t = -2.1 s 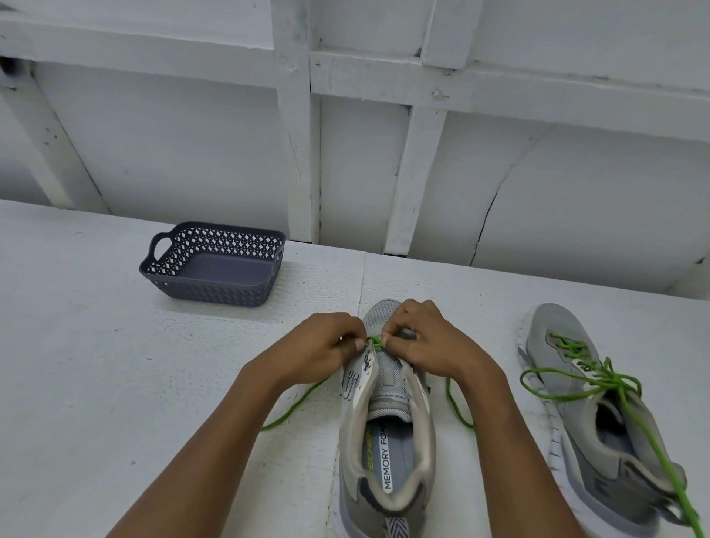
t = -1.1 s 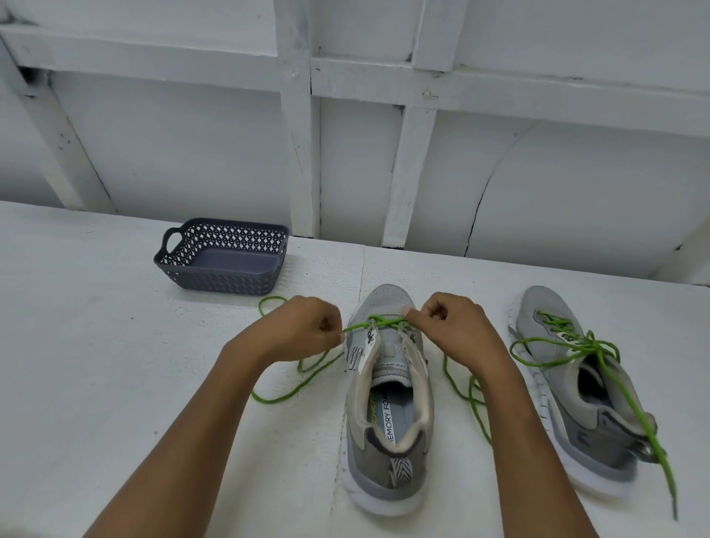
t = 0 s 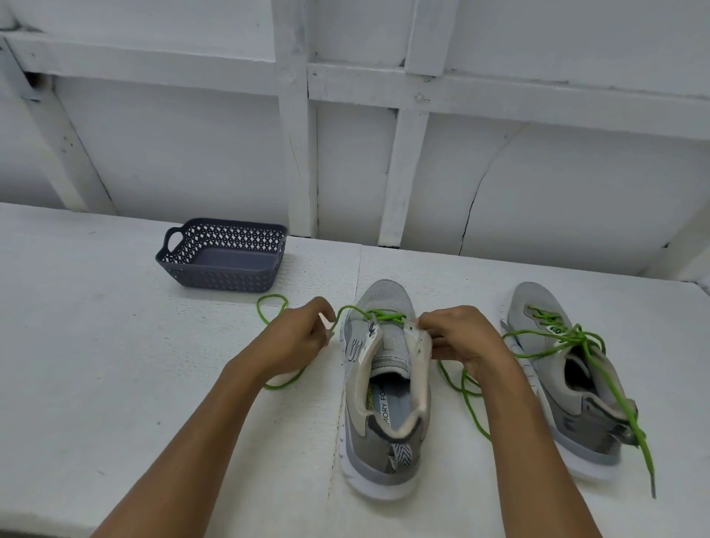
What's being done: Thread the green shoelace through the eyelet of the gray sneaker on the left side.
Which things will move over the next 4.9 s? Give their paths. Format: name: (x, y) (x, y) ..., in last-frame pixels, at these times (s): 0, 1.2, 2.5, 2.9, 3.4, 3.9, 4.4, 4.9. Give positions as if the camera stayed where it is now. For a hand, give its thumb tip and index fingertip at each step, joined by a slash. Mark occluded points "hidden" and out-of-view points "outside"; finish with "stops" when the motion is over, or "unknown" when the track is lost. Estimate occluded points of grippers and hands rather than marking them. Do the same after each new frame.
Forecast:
green shoelace: (380, 316) (393, 317) (396, 316) (387, 315) (385, 315) (387, 315) (391, 316) (394, 315)
left hand: (323, 326)/(332, 322) (384, 304)/(390, 302) (377, 317)/(382, 304) (336, 286)/(344, 280) (353, 302)/(349, 301) (366, 315)/(366, 310) (366, 312)/(362, 311) (365, 312)/(376, 308)
right hand: (418, 327)/(414, 330) (415, 326)/(415, 332) (467, 293)/(470, 295) (437, 292)/(437, 300) (429, 293)/(431, 301) (413, 329)/(414, 332) (448, 291)/(455, 300) (441, 296)/(439, 306)

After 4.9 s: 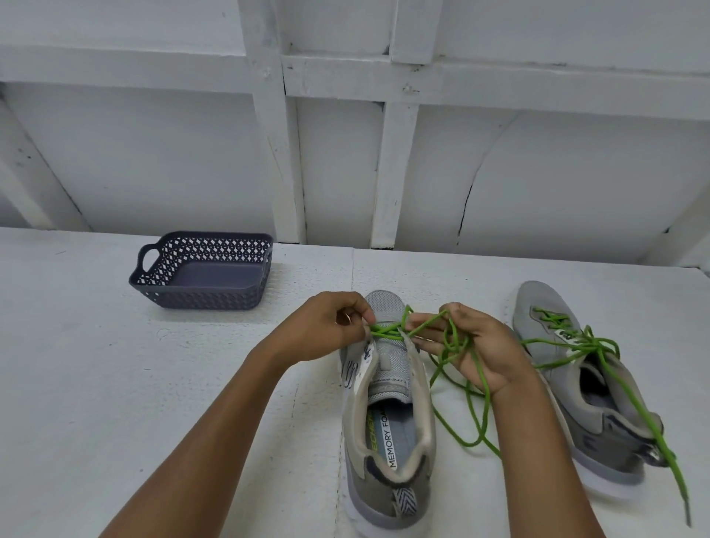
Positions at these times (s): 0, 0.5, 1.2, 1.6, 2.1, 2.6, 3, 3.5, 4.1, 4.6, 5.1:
green shoelace: (393, 331) (407, 328) (409, 328) (408, 331) (412, 323) (401, 327) (416, 328) (386, 329) (377, 328) (392, 330) (372, 332)
left hand: (362, 328)/(374, 324) (387, 337)/(390, 337) (394, 343)/(396, 341) (384, 335)/(391, 330) (407, 312)/(413, 313) (389, 287)/(371, 303) (421, 211)/(428, 241) (414, 275)/(403, 286) (345, 258)/(343, 254) (370, 338)/(358, 350) (348, 341)/(353, 349)
right hand: (443, 307)/(442, 318) (406, 341)/(415, 355) (407, 341)/(410, 344) (428, 330)/(426, 324) (422, 274)/(434, 307) (473, 243)/(478, 272) (465, 235)/(483, 270) (442, 229)/(459, 264) (450, 256)/(475, 284) (423, 304)/(417, 307) (386, 348)/(379, 350)

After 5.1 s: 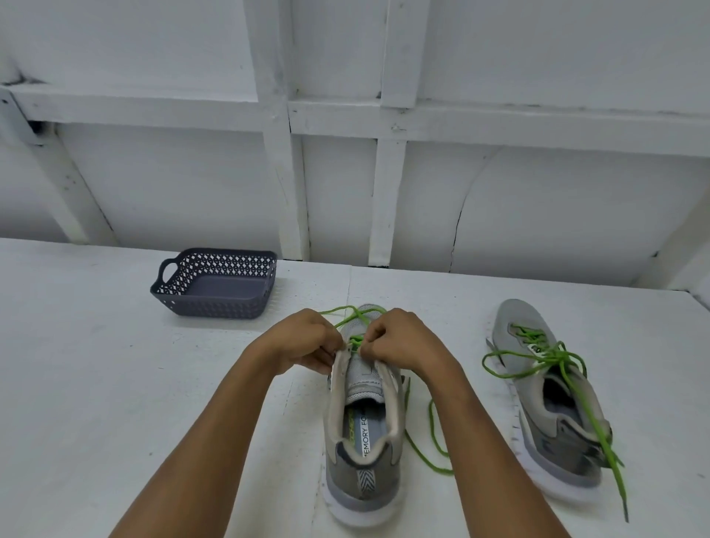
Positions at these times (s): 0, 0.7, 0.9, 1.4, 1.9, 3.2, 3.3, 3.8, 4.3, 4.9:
left hand: (336, 348)/(341, 356) (318, 295)/(324, 307) (314, 288)/(314, 299) (315, 294)/(312, 301) (302, 284)/(298, 294) (338, 346)/(343, 349) (335, 344)/(342, 349) (344, 342)/(341, 359) (342, 348)/(346, 348) (337, 338)/(334, 359)
right hand: (369, 355)/(362, 356) (359, 341)/(368, 337) (389, 335)/(390, 331) (394, 342)/(396, 355) (394, 350)/(392, 354) (367, 346)/(366, 346) (369, 350)/(366, 350) (363, 337)/(371, 349) (366, 351)/(361, 351) (356, 337)/(362, 339)

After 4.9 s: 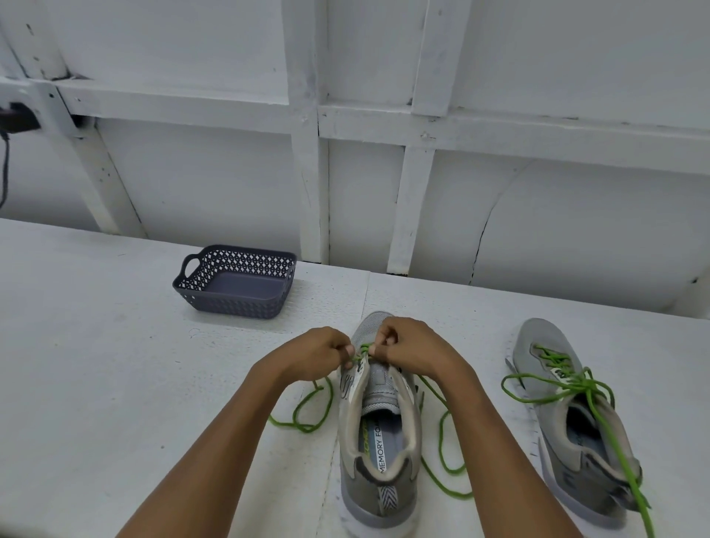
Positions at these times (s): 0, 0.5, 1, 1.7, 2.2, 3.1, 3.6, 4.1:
green shoelace: (364, 352) (378, 351) (377, 350) (376, 351) (381, 354) (452, 427) (451, 422) (450, 421)
left hand: (352, 346)/(348, 367) (315, 343)/(319, 351) (309, 384)/(311, 383) (303, 384)/(312, 383) (345, 330)/(354, 335) (402, 363)/(397, 362) (407, 368)/(395, 360) (408, 369)/(394, 359)
right hand: (371, 346)/(378, 348) (398, 351)/(406, 352) (392, 360)/(400, 369) (395, 370)/(403, 372) (411, 369)/(411, 371) (415, 374)/(411, 370) (417, 369)/(410, 369) (417, 376)/(407, 370)

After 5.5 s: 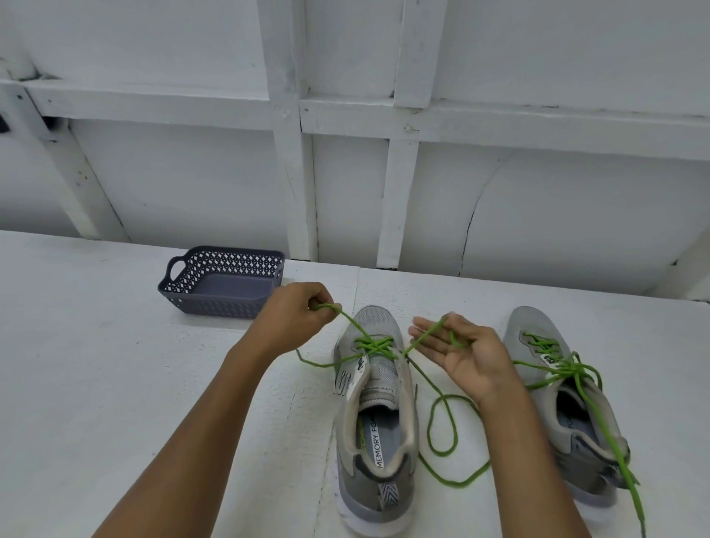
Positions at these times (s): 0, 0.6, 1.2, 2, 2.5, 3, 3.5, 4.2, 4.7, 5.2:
green shoelace: (375, 347) (389, 345) (390, 349) (384, 348) (386, 350) (395, 348) stops
left hand: (340, 304)/(331, 311) (383, 343)/(364, 346) (382, 353)/(373, 351) (370, 359)/(372, 342) (367, 357)/(380, 352) (379, 360)/(381, 353) (377, 355)/(371, 355) (371, 360)/(379, 354) (379, 347)/(379, 360) (378, 347)/(378, 357)
right hand: (439, 317)/(443, 325) (412, 365)/(408, 364) (436, 322)/(456, 334) (401, 359)/(412, 373) (418, 353)/(416, 347) (400, 359)/(408, 357) (392, 350)/(401, 361) (424, 359)/(425, 360) (401, 352)/(414, 367) (418, 369)/(424, 368)

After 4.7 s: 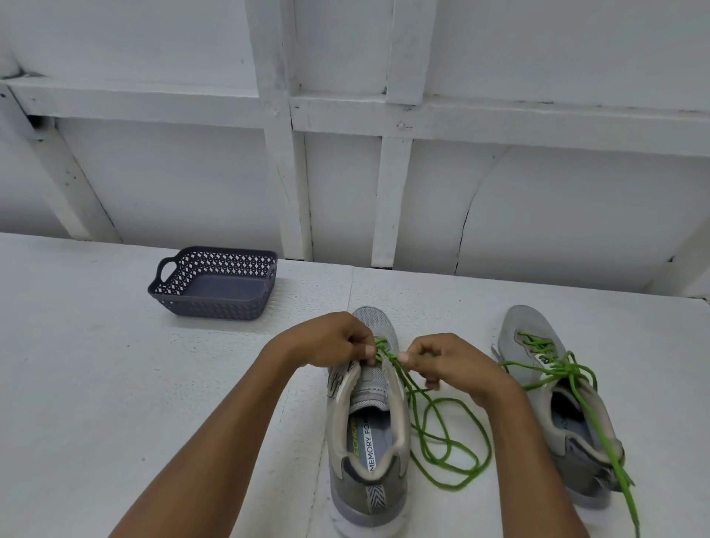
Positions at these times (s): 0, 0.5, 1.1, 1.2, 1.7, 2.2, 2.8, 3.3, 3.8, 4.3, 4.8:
green shoelace: (385, 351) (386, 354) (372, 350) (374, 349) (417, 355) (373, 346) (375, 347) (371, 347) (396, 358) (368, 345) (366, 340)
left hand: (372, 348)/(372, 362) (371, 349)/(371, 359) (363, 323)/(372, 324) (370, 326)/(379, 328) (408, 347)/(413, 344) (375, 288)/(369, 311) (398, 283)/(398, 284) (322, 235)/(323, 248) (415, 333)/(413, 339) (352, 288)/(351, 282) (369, 358)/(342, 365)
right hand: (395, 353)/(407, 369) (411, 370)/(417, 369) (399, 362)/(397, 364) (405, 351)/(401, 351) (435, 360)/(421, 349) (455, 271)/(466, 299) (432, 287)/(439, 319) (461, 289)/(464, 319) (428, 300)/(438, 331) (435, 283)/(442, 302) (385, 331)/(384, 329)

